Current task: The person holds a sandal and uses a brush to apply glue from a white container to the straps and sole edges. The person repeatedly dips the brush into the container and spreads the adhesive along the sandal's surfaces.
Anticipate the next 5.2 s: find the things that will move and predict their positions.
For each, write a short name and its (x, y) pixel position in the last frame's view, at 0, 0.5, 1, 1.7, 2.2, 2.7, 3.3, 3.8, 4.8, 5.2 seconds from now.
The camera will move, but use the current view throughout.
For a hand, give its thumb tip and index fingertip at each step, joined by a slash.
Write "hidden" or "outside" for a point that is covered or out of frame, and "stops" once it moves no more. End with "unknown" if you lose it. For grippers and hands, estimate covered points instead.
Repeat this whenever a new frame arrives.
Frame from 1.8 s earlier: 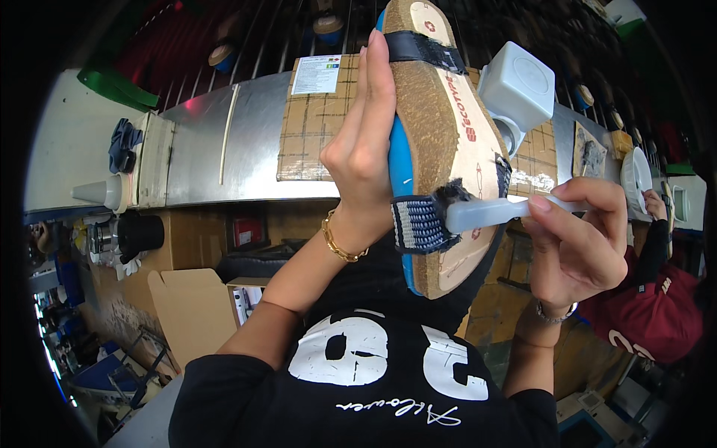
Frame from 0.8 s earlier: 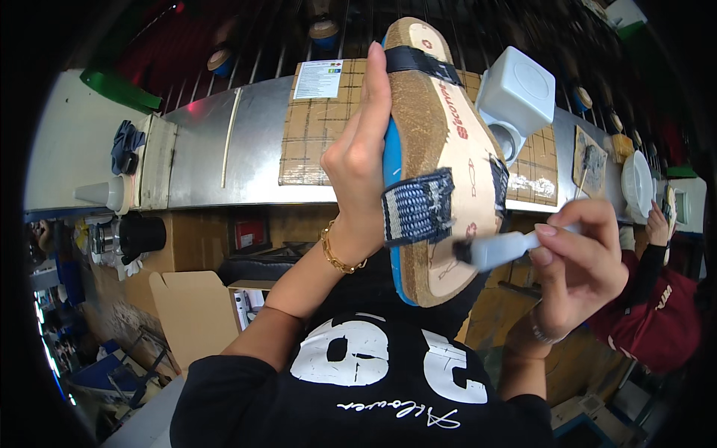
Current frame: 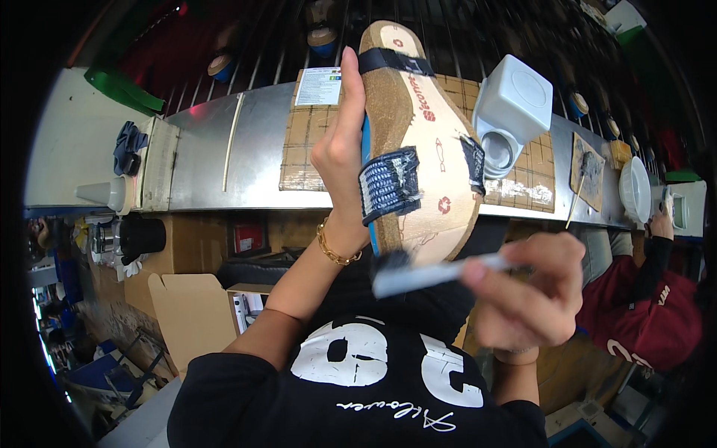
cork sandal on blue last: (417, 146) (404, 164) (391, 176) (360, 175) (349, 166) (364, 177) (466, 195) (472, 192) (484, 206) (454, 182)
white glue brush: (443, 272) (444, 266) (461, 266) (546, 253) (509, 158) (515, 166) (510, 191) (531, 163) (528, 240) (502, 177)
left hand: (416, 123)/(349, 54) (406, 136)/(366, 74) (418, 145)/(384, 79) (413, 186)/(371, 107) (286, 106)/(392, 104) (310, 114)/(398, 122) (410, 140)/(480, 161) (432, 172)/(479, 186) (404, 141)/(492, 156) (379, 105)/(479, 124)
right hand: (479, 273)/(472, 263) (481, 267)/(471, 252) (483, 259)/(485, 246) (535, 234)/(543, 218) (526, 170)/(527, 163) (528, 169)/(521, 171) (528, 199)/(539, 178) (553, 189)/(568, 168) (547, 222)/(560, 194) (520, 200)/(533, 179)

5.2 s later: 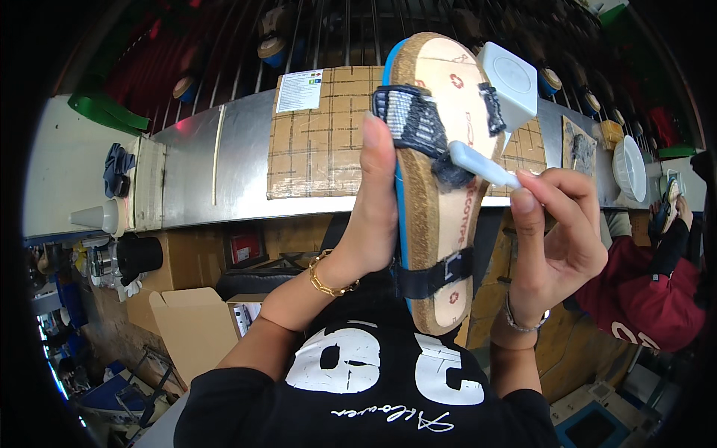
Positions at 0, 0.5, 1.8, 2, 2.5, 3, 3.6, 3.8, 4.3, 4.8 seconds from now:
cork sandal on blue last: (439, 179) (448, 178) (436, 199) (430, 196) (417, 189) (407, 179) (335, 132) (331, 136) (337, 137) (378, 149)
white glue brush: (490, 170) (513, 176) (485, 229) (482, 245) (477, 254) (486, 175) (458, 209) (467, 232) (462, 226) (450, 276)
left hand: (350, 106)/(463, 115) (379, 132)/(463, 113) (304, 98)/(462, 98) (294, 96)/(455, 96) (277, 104)/(424, 75) (266, 112)/(408, 81) (306, 139)/(214, 120) (317, 141)/(209, 123) (287, 135)/(220, 102) (280, 68)/(383, 58)
right hand: (511, 193)/(523, 170) (540, 221)/(548, 196) (512, 230)/(512, 205) (513, 251)/(510, 217) (506, 261)/(503, 235) (512, 175)/(509, 146) (487, 217)/(493, 195) (485, 242)/(492, 220) (487, 247)/(480, 229) (479, 274)/(470, 265)

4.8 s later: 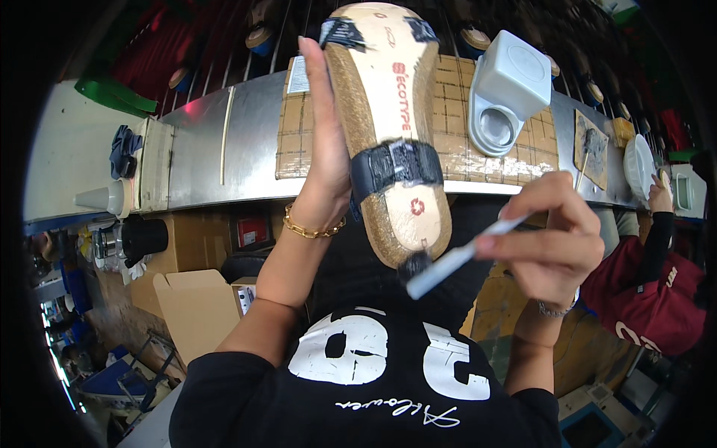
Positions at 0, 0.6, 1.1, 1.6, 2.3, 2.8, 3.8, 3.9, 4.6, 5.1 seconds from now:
cork sandal on blue last: (389, 129) (413, 154) (412, 161) (399, 157) (404, 147) (350, 30) hidden hidden (359, 13) (359, 13)
white glue brush: (459, 256) (467, 271) (466, 267) (467, 257) (475, 48) (538, 129) (533, 150) (530, 146) (512, 128) (519, 140)
cork sandal on blue last: (474, 38) (474, 38) (474, 38) (474, 38) (474, 38) (474, 38) (447, 3) outside (329, 109) (382, 183)
left hand: (291, 47)/(394, 41) (353, 39)/(443, 59) (360, 39)/(444, 64) (321, 49)/(429, 62) (306, 63)/(423, 70) (325, 10)/(361, 17) outside/(441, 6) outside (354, 147)/(298, 45) (423, 176)/(355, 103)
right hand: (488, 256)/(480, 245) (489, 249)/(485, 241) (483, 244)/(481, 240) (486, 248)/(485, 239) (507, 75)/(505, 59) (535, 149)/(538, 139) (549, 167)/(549, 154) (543, 160)/(545, 151) (527, 145)/(529, 139) (533, 149)/(528, 148)

